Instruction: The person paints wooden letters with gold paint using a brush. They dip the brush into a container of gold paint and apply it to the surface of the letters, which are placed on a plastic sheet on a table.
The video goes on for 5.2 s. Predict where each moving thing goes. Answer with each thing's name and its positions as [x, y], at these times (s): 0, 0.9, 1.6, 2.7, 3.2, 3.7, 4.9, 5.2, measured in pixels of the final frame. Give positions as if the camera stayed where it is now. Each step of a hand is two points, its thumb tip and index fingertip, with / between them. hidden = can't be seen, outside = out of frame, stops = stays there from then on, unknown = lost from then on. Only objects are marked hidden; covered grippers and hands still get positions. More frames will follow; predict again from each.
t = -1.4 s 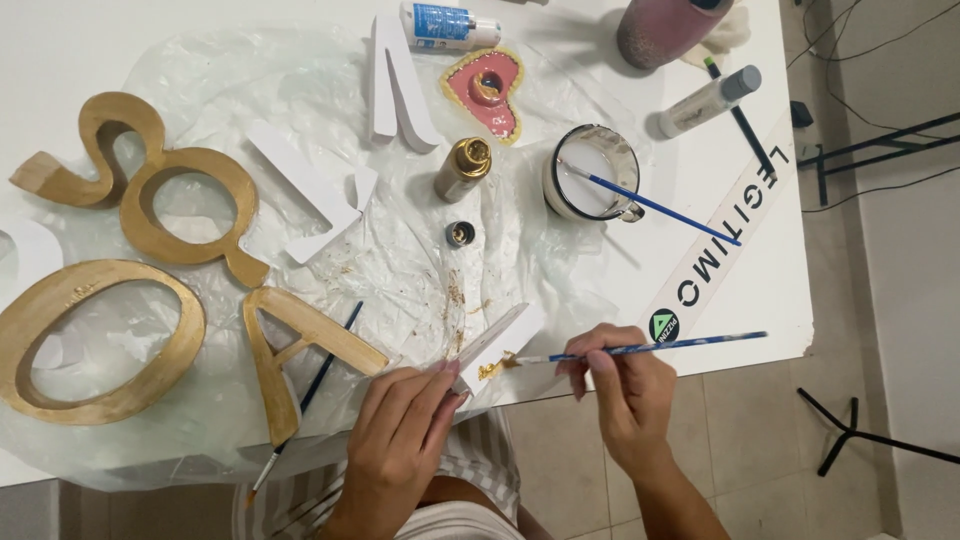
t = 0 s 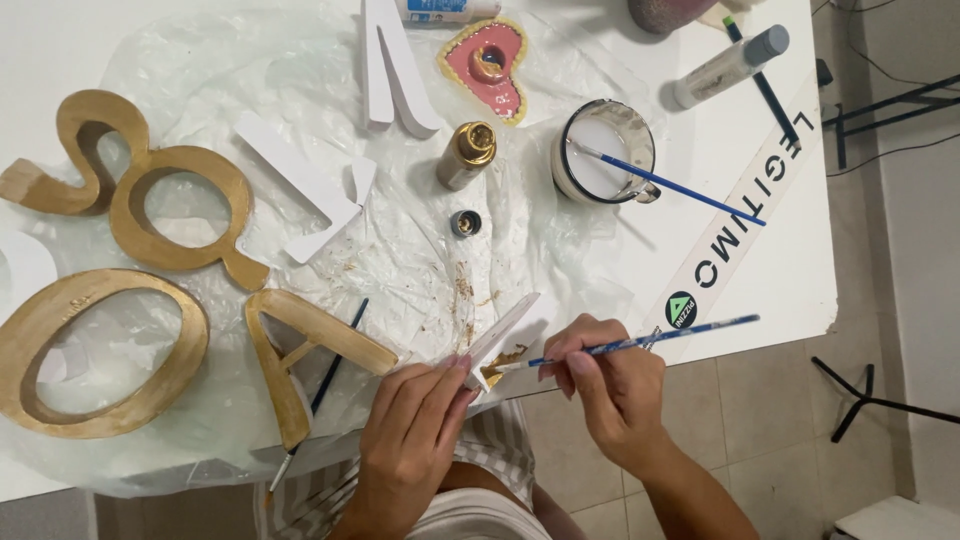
blue paintbrush with paint-flecked handle: [626, 343] [620, 336] [642, 328] [675, 280] [656, 276] [653, 271] [667, 245] [661, 255]
right hand: [583, 346]/[559, 347] [578, 342]/[554, 347] [602, 327]/[574, 331] [642, 289]/[614, 296] [631, 281]/[602, 291] [622, 279]/[591, 290] [639, 255]/[612, 266] [640, 259]/[611, 276]

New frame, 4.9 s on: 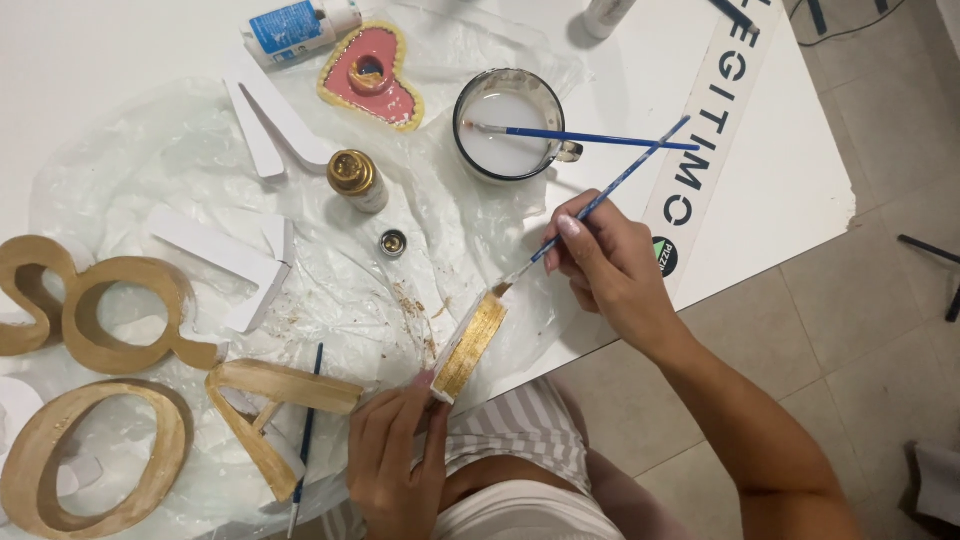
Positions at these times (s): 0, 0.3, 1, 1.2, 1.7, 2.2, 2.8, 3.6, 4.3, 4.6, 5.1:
blue paintbrush with paint-flecked handle: [593, 204] [590, 216] [591, 219] [614, 222] [545, 330] [608, 286] [559, 257] [546, 314] [632, 335] [562, 340] [562, 325]
right hand: [563, 224]/[545, 241] [565, 228]/[547, 252] [571, 228]/[553, 247] [569, 244]/[548, 261] [518, 317]/[515, 318] [549, 297]/[541, 299] [526, 275]/[517, 277] [524, 310]/[526, 316] [564, 338]/[540, 340] [523, 361]/[502, 366] [524, 344]/[502, 353]

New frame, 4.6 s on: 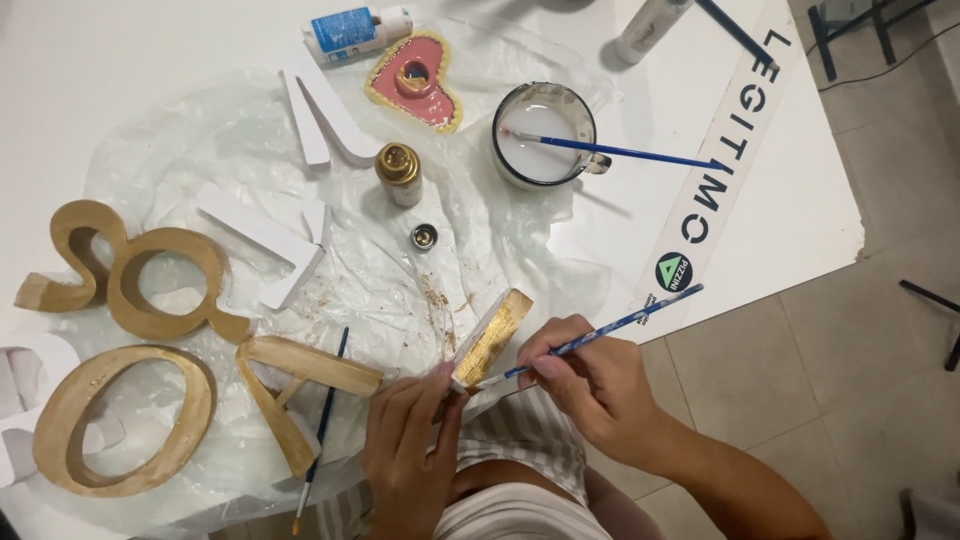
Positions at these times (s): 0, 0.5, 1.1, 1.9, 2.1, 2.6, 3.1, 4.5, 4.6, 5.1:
blue paintbrush with paint-flecked handle: [583, 339] [584, 325] [574, 310] [553, 303] [587, 271] [610, 289] [596, 329] [604, 305] [611, 286] [616, 266]
right hand: [546, 356]/[523, 361] [547, 340]/[523, 349] [538, 333]/[513, 344] [521, 322]/[499, 337] [552, 288]/[529, 300] [562, 311]/[537, 317] [558, 342]/[530, 350] [575, 316]/[545, 322] [578, 301]/[550, 307] [587, 279]/[562, 287]

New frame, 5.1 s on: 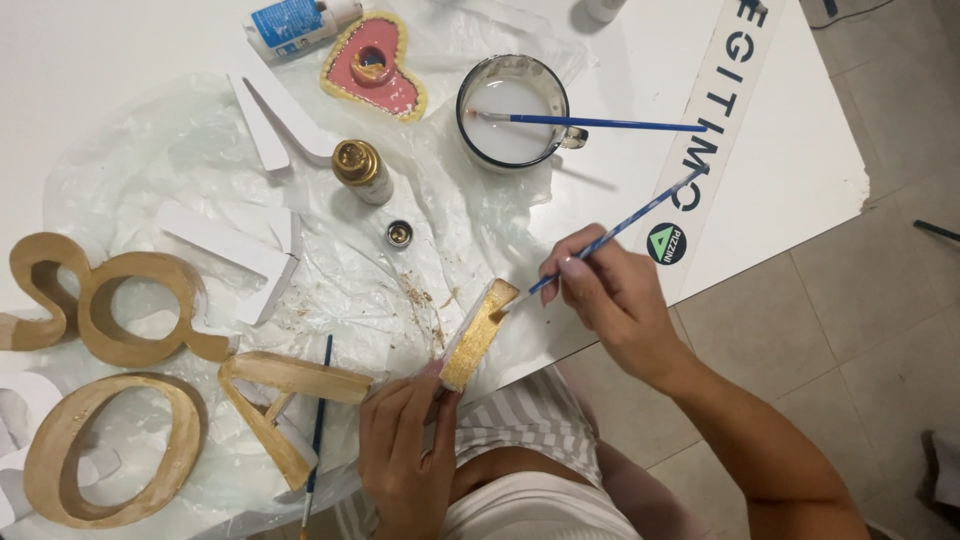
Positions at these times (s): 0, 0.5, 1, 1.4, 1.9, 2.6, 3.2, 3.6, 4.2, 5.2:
blue paintbrush with paint-flecked handle: [598, 243] [609, 208] [588, 216] [595, 220] [674, 319] [587, 393] [602, 355] [624, 348] [547, 396] [547, 394]
right hand: [569, 260]/[545, 270] [582, 223]/[561, 238] [564, 231]/[542, 248] [574, 231]/[552, 249] [616, 322]/[606, 321] [540, 385]/[530, 385] [559, 350]/[548, 350] [578, 341]/[569, 340] [541, 383]/[543, 381] [538, 387]/[538, 384]

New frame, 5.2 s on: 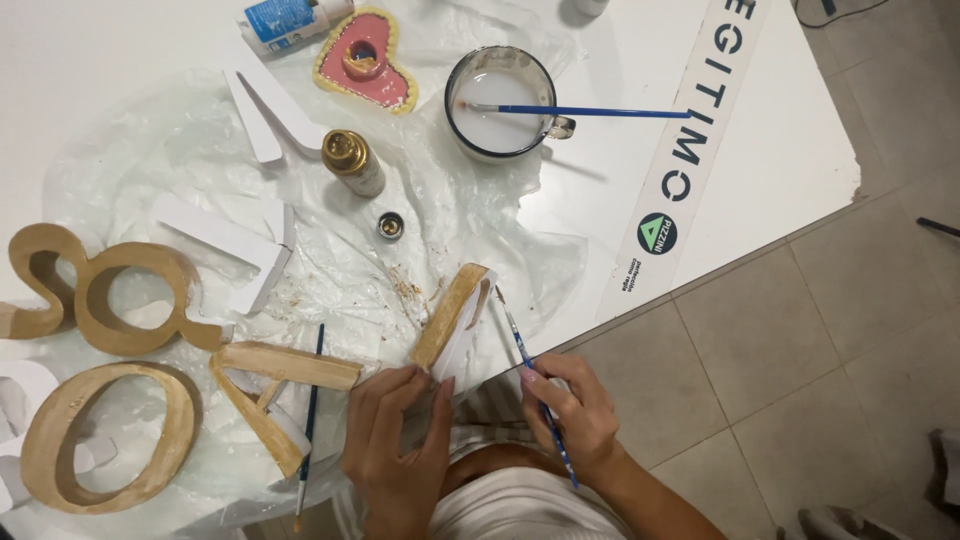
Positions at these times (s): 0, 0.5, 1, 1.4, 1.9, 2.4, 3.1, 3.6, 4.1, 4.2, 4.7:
blue paintbrush with paint-flecked handle: [537, 386] [562, 434] [569, 392] [547, 394] [537, 401] [543, 398] [456, 139] [427, 150] [584, 211] [596, 223] [584, 329]
white wooden letter, partly gold: [453, 322] [453, 324] [450, 332] [447, 331] [444, 332] [443, 332] [439, 336] [435, 336] [438, 332] [441, 331] [447, 327]
left hand: [448, 381]/[431, 383] [445, 381]/[425, 380] [450, 396]/[429, 377] [449, 387]/[427, 377] [446, 386]/[421, 373] [444, 385]/[421, 372] [442, 393]/[418, 381] [435, 391]/[412, 377] [442, 387]/[417, 374] stops
right hand: [529, 380]/[528, 375] [548, 418]/[549, 418] [568, 390]/[566, 383] [543, 396]/[542, 391] [541, 399]/[530, 402] [550, 396]/[539, 398] [418, 143]/[404, 138] [373, 149]/[373, 155] [559, 202]/[515, 185] [571, 236]/[549, 213] [547, 338]/[536, 335]

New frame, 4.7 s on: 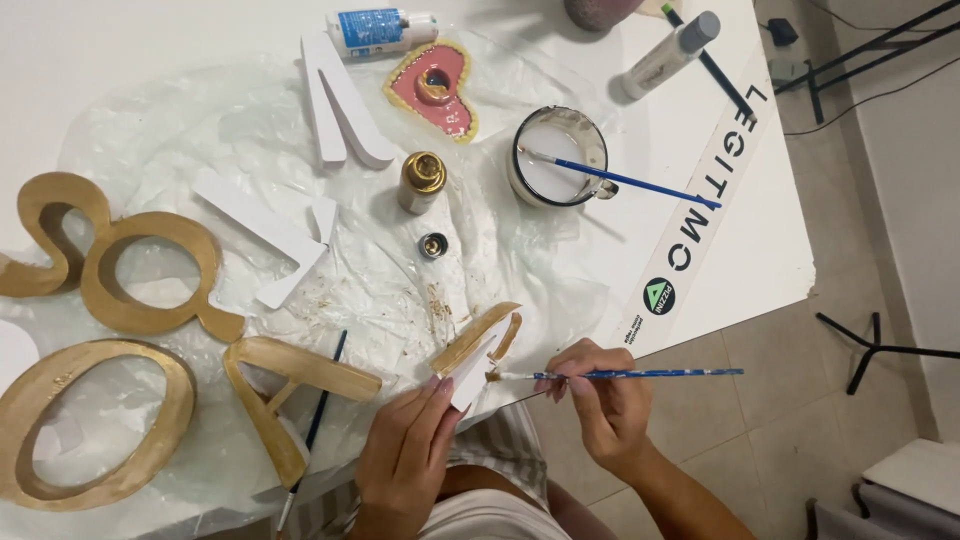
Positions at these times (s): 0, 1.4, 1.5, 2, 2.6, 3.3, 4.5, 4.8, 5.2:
blue paintbrush with paint-flecked handle: [615, 374] [610, 349] [609, 340] [639, 338] [658, 317] [643, 296] [623, 323] [632, 336] [603, 353]
right hand: [577, 377]/[568, 372] [573, 351]/[557, 348] [574, 342]/[559, 337] [592, 337]/[580, 333] [611, 322]/[597, 319] [612, 300]/[596, 296] [591, 319]/[570, 313] [592, 330]/[578, 322] [566, 344]/[551, 338]

